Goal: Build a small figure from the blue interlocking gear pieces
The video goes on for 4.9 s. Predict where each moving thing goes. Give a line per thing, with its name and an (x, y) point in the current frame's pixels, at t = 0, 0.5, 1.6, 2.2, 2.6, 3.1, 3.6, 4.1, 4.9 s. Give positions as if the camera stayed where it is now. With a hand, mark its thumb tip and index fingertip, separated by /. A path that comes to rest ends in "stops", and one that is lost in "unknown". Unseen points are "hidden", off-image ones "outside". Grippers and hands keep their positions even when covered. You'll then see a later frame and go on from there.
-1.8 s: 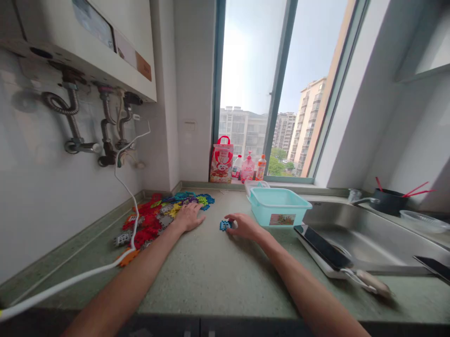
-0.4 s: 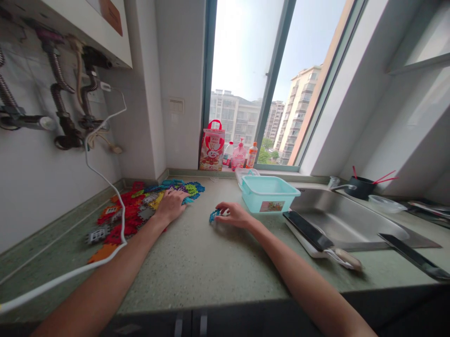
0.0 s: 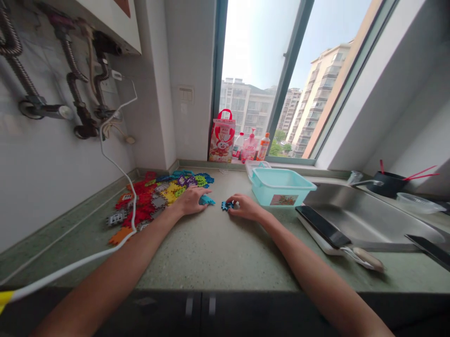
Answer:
teal gear piece: (207, 200) (209, 199) (220, 210) (220, 209) (220, 214) stops
left hand: (206, 204)/(212, 193) (209, 192)/(209, 191) (215, 213)/(215, 211) (215, 213)/(216, 213) (215, 202)/(216, 197) (213, 205)/(215, 206) (212, 207)/(214, 208) (199, 194)/(200, 190) (204, 196)/(203, 197)
right hand: (229, 211)/(225, 205) (232, 204)/(226, 196) (224, 204)/(225, 209) (226, 201)/(224, 203) (231, 202)/(226, 197) (223, 200)/(220, 197) (222, 203)/(218, 199) (225, 198)/(222, 193) (232, 192)/(227, 189)

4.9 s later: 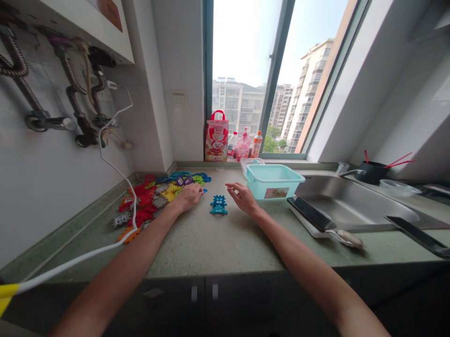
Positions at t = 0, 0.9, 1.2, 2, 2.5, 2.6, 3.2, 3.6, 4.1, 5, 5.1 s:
small blue gear piece: (219, 200) (219, 200) (219, 200) (220, 202) (220, 201) (220, 200) (227, 196) (228, 195) (229, 194) hidden hidden
teal gear piece: (219, 210) (219, 210) (219, 210) (216, 209) (216, 206) (216, 204) (223, 201) (224, 199) stops
blue gear piece: (203, 191) (213, 196) (209, 197) (200, 193) (200, 193) (200, 193) hidden hidden hidden hidden hidden
teal gear figure base: hidden hidden hidden hidden hidden hidden (206, 205) (209, 212) stops
left hand: (203, 194)/(202, 195) (202, 195)/(203, 192) (206, 199)/(209, 197) (198, 187)/(197, 182) (188, 173)/(188, 171) (187, 172)/(187, 171) (205, 201)/(206, 197) (209, 203)/(206, 200) (213, 218)/(212, 212) (207, 207)/(211, 206) (208, 208)/(211, 206)
right hand: (229, 189)/(224, 186) (228, 190)/(227, 194) (226, 195)/(224, 196) (220, 215)/(217, 196) (218, 213)/(215, 195) (218, 213)/(216, 195) (225, 206)/(224, 190) (226, 203)/(226, 191) (228, 200)/(228, 197) (214, 215)/(217, 216) (213, 216)/(216, 215)

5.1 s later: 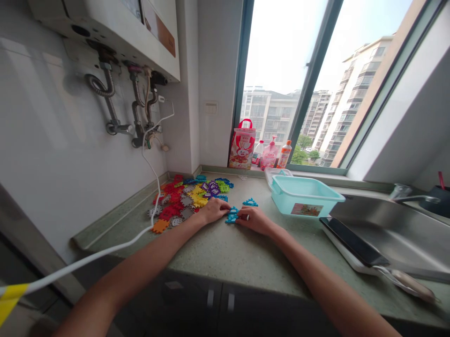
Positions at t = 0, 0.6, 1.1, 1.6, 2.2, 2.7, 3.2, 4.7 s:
teal gear piece: (200, 179) (205, 176) (200, 176) (244, 200) (238, 203) (234, 206) stops
left hand: (230, 212)/(233, 211) (201, 182)/(203, 178) (196, 171)/(196, 169) (240, 200)/(239, 198) (235, 205)/(234, 202) (229, 206)/(229, 204) (231, 204)/(232, 202) (233, 218)/(237, 206)
right hand: (235, 221)/(238, 221) (245, 207)/(243, 203) (246, 206)/(245, 206) (248, 203)/(241, 199) (243, 205)/(243, 201) (241, 209)/(240, 208) (241, 207)/(239, 205) (236, 215)/(237, 206)

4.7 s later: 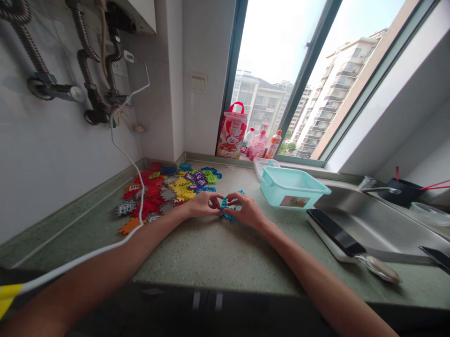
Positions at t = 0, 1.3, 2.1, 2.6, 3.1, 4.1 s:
teal gear piece: (186, 167) hidden (232, 189) (234, 193) (232, 199) (224, 205)
left hand: (223, 215)/(227, 201) (202, 158)/(197, 159) (229, 195)/(234, 187) (230, 200)/(237, 192) (222, 219)/(227, 202) (222, 219)/(222, 206)
right hand: (226, 210)/(227, 201) (240, 193)/(243, 195) (231, 196)/(237, 177) (230, 199)/(233, 183) (230, 206)/(230, 196) (225, 216)/(226, 199)

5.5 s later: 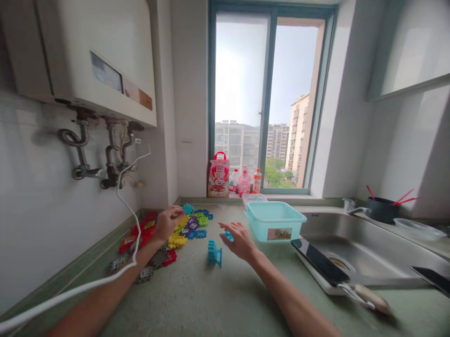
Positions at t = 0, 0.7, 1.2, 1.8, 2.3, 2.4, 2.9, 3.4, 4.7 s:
teal gear figure base: (214, 254) (214, 254) (214, 254) (213, 254) (211, 250) (210, 249) (209, 249) (210, 253) (216, 238)
teal gear piece: (188, 209) (202, 251) (215, 232) (215, 238) (210, 244) (209, 244) (206, 245) hidden hidden
yellow gear piece: (181, 223) (194, 268) (175, 237) hidden hidden hidden hidden hidden hidden
left hand: (180, 209)/(181, 210) (200, 256)/(199, 247) (180, 224)/(179, 223) (208, 267)/(210, 239) (208, 258)/(209, 241) (208, 259)/(209, 241) (206, 264)/(210, 238) (202, 270)/(207, 240) (204, 263)/(206, 228)
right hand: (220, 233)/(217, 224) (199, 263)/(196, 245) (211, 238)/(213, 226) (211, 245)/(213, 233) (209, 255)/(210, 245) (208, 255)/(210, 246) (207, 257)/(206, 247) (215, 254)/(217, 253) (217, 247)/(215, 235)

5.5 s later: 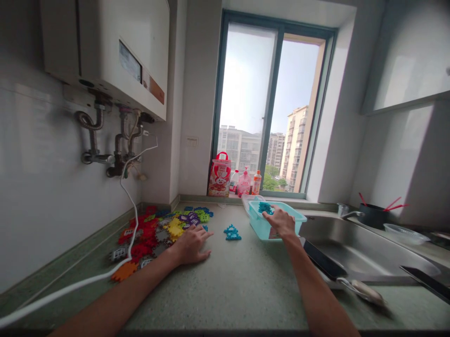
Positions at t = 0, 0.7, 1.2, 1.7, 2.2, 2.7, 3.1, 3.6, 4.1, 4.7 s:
teal gear piece: (232, 233) (230, 234) (234, 224) (270, 207) hidden hidden hidden hidden hidden hidden
left hand: (210, 253)/(215, 235) (210, 251)/(214, 236) (209, 251)/(214, 235) (209, 251)/(211, 241) (210, 250)/(208, 239) (202, 246)/(201, 237) (184, 233)/(182, 229) (169, 221)/(162, 220) (172, 224)/(174, 223) (200, 237)/(197, 228)
right hand: (264, 212)/(270, 207) (224, 241)/(225, 226) (230, 229)/(227, 217) (265, 205)/(269, 201) (243, 216)/(239, 210) (219, 246)/(215, 241) (223, 247)/(218, 243) stops

